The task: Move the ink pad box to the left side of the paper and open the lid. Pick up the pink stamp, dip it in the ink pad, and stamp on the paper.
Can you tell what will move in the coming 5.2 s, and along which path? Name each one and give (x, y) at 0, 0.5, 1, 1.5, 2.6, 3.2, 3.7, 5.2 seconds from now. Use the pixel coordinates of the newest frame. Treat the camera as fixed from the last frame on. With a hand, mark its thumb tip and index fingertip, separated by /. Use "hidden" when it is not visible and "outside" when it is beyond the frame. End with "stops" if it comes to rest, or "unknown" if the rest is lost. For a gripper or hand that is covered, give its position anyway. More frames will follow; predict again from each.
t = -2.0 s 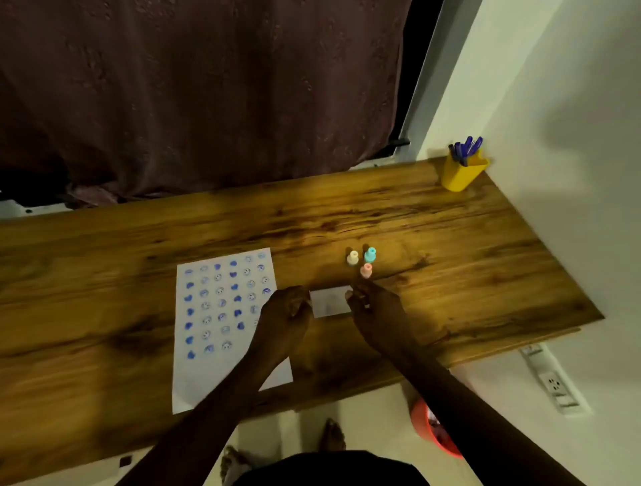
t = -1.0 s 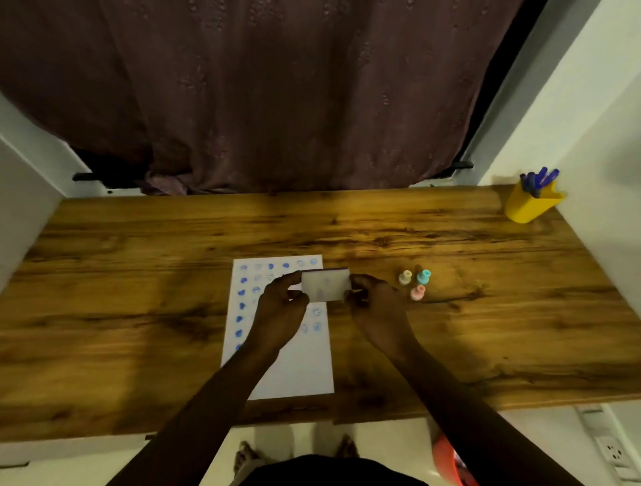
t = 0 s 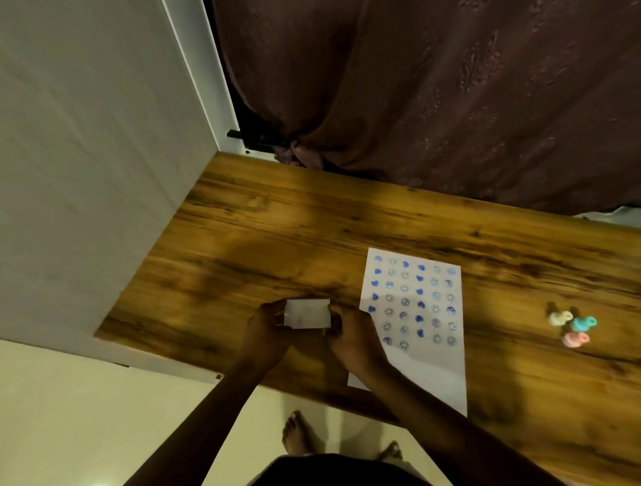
pink stamp: (575, 340) (575, 340) (575, 340) (575, 340) (575, 340) (575, 340) (575, 340) (372, 294)
left hand: (294, 327)/(295, 305) (283, 332)/(289, 303) (285, 309)/(287, 297) (274, 301)/(289, 286) (315, 285)/(317, 275) (473, 312)/(473, 299) (524, 336)/(521, 323) (333, 283)/(331, 272)
right hand: (325, 329)/(326, 305) (329, 327)/(326, 305) (327, 308)/(325, 299) (330, 290)/(325, 281) (363, 278)/(360, 275) (541, 316)/(533, 306) (584, 342)/(586, 335) (371, 296)/(373, 291)

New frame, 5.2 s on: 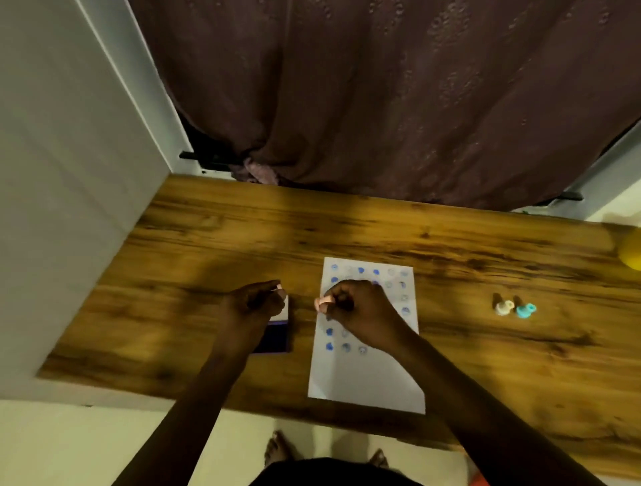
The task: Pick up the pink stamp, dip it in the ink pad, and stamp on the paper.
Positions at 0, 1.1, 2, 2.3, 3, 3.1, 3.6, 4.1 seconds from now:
pink stamp: (324, 303) hidden (359, 328) (387, 348) (376, 350) (376, 350) (390, 328) (407, 337)
pink stamp cap: (279, 290) (242, 304) (296, 310) (317, 315) (317, 313) (320, 313) (345, 321) (399, 333)
left hand: (282, 295)/(281, 284) (246, 307)/(245, 297) (298, 318)/(299, 306) (319, 322)/(320, 313) (320, 318)/(320, 311) (322, 319)/(322, 312) (348, 328)/(346, 309) (397, 343)/(406, 315)
right hand: (320, 305)/(323, 300) (270, 341)/(272, 330) (352, 327)/(359, 332) (384, 344)/(389, 350) (371, 354)/(378, 341) (373, 354)/(378, 341) (388, 327)/(391, 327) (409, 342)/(404, 327)

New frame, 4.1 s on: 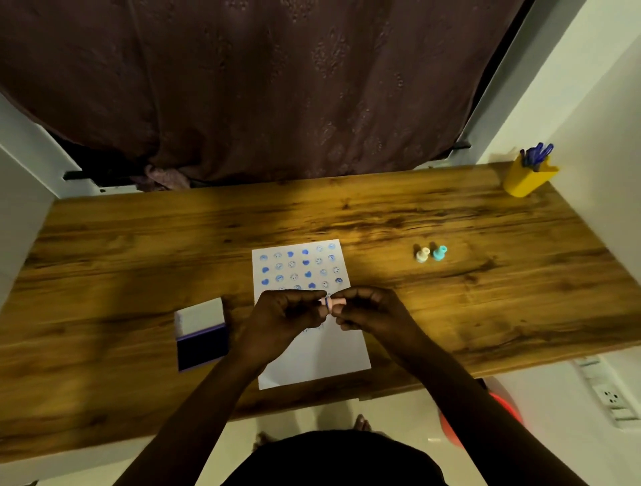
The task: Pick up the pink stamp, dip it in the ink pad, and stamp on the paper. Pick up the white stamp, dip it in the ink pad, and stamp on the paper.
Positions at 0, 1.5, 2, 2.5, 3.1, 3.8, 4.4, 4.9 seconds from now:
pink stamp: (337, 304) (436, 316) stops
white stamp: (423, 255) (423, 255) (422, 255) (387, 255) (328, 285) (222, 335) (211, 348) (209, 346)
white stamp cap: hidden hidden hidden hidden (323, 285) (160, 345) (141, 351) (143, 340)
left hand: (325, 311)/(325, 283) (388, 301)/(392, 290) (382, 299)/(389, 284) (366, 292)/(363, 271) (321, 296)/(312, 270) (161, 353)/(163, 341) (142, 360)/(142, 347) (147, 350)/(148, 337)
right hand: (336, 307)/(331, 295) (435, 315)/(439, 315) (425, 257)/(429, 244) (395, 251)/(399, 253) (333, 287)/(326, 277) (211, 337)/(212, 322) (207, 352)/(203, 337) (204, 344)/(200, 330)

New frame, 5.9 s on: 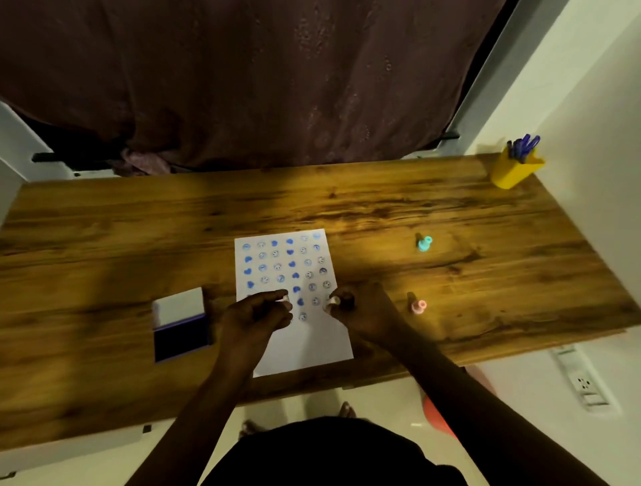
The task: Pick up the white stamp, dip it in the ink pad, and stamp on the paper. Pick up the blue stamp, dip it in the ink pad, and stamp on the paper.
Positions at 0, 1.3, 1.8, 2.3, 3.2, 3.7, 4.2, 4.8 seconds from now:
white stamp: (334, 302) (339, 278) (364, 285) (393, 270) (408, 282) stops
blue stamp: (425, 243) (425, 243) (425, 243) (425, 243) (425, 243) (427, 241) (395, 232) (285, 265)
white stamp cap: (286, 299) (305, 289) (355, 283) hidden hidden hidden hidden hidden
left hand: (289, 305)/(285, 290) (309, 301)/(305, 282) (352, 292)/(357, 271) (386, 284)/(385, 260) (332, 268)/(329, 263) (333, 274)/(334, 265) (311, 270)/(310, 263) (281, 277)/(276, 259)
right hand: (327, 308)/(330, 299) (339, 279)/(340, 282) (370, 290)/(363, 277) (402, 267)/(401, 271) (402, 286)/(415, 281) (421, 240)/(433, 231) (398, 227)/(405, 232) (290, 254)/(292, 258)

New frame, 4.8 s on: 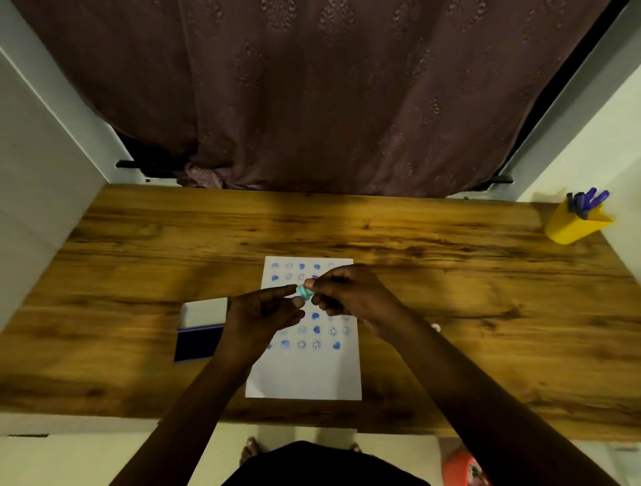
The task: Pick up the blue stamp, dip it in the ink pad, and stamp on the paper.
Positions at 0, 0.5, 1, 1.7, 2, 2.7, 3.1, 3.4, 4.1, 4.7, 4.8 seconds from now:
blue stamp: (304, 292) (242, 295) (186, 337) (184, 345) (187, 338) (353, 335) (351, 343) (351, 344) (359, 317) (342, 320) (342, 320)
blue stamp cap: hidden (217, 299) (124, 320) (141, 310) (154, 305) (253, 311) (258, 310) (263, 310) (279, 314) (327, 316) (327, 315)
left hand: (297, 303)/(296, 284) (216, 307)/(223, 301) (123, 329)/(130, 324) (142, 318)/(148, 312) (152, 312)/(158, 304) (253, 316)/(256, 308) (257, 315)/(260, 307) (262, 317)/(264, 309) (279, 323)/(280, 309) (326, 327)/(330, 307) (327, 326)/(333, 305)
right hand: (309, 282)/(311, 286) (244, 300)/(243, 286) (185, 342)/(189, 330) (187, 352)/(190, 332) (184, 343)/(192, 328) (348, 336)/(353, 342) (345, 342)/(352, 340) (346, 342)/(353, 339) (355, 317)/(361, 326) (343, 328)/(340, 313) (342, 328)/(339, 313)

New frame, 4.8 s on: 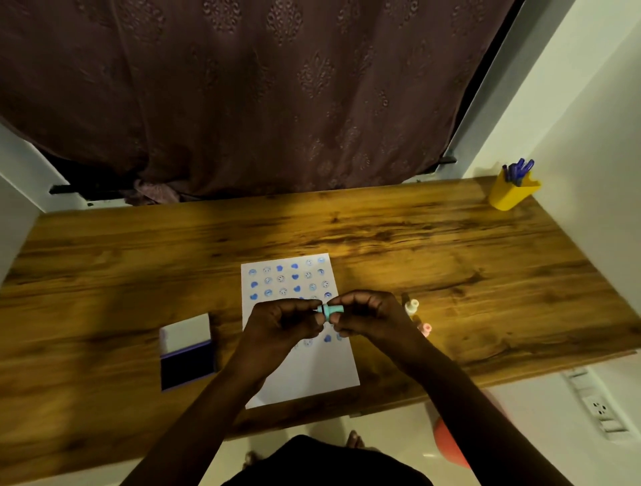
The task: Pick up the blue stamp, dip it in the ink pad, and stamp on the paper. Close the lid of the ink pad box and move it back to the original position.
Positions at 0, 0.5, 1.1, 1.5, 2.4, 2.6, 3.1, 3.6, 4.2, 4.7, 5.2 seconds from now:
ink pad box with white lid: (187, 351) (187, 351) (187, 351) (187, 351) (187, 351) (187, 351) (190, 348) (189, 349) (188, 367) (192, 374) (195, 373)
blue stamp: (334, 311) (343, 313) (406, 282) (402, 283) stops
left hand: (321, 319)/(324, 298) (337, 323)/(336, 299) (346, 312)/(342, 296) (346, 311)/(342, 296) (213, 323)/(215, 317) (169, 340)/(172, 332) (146, 352)/(155, 344) (147, 351)/(158, 333) (150, 370)/(152, 352) (155, 392)/(149, 381) (160, 393)/(156, 381)
right hand: (335, 318)/(329, 305) (349, 307)/(343, 305) (406, 288)/(408, 283) (403, 291)/(405, 285) (270, 291)/(271, 291) (234, 312)/(238, 313) (206, 327)/(208, 320) (207, 325)/(205, 317) (191, 335)/(207, 346) (208, 366)/(209, 357) (211, 368)/(210, 354)

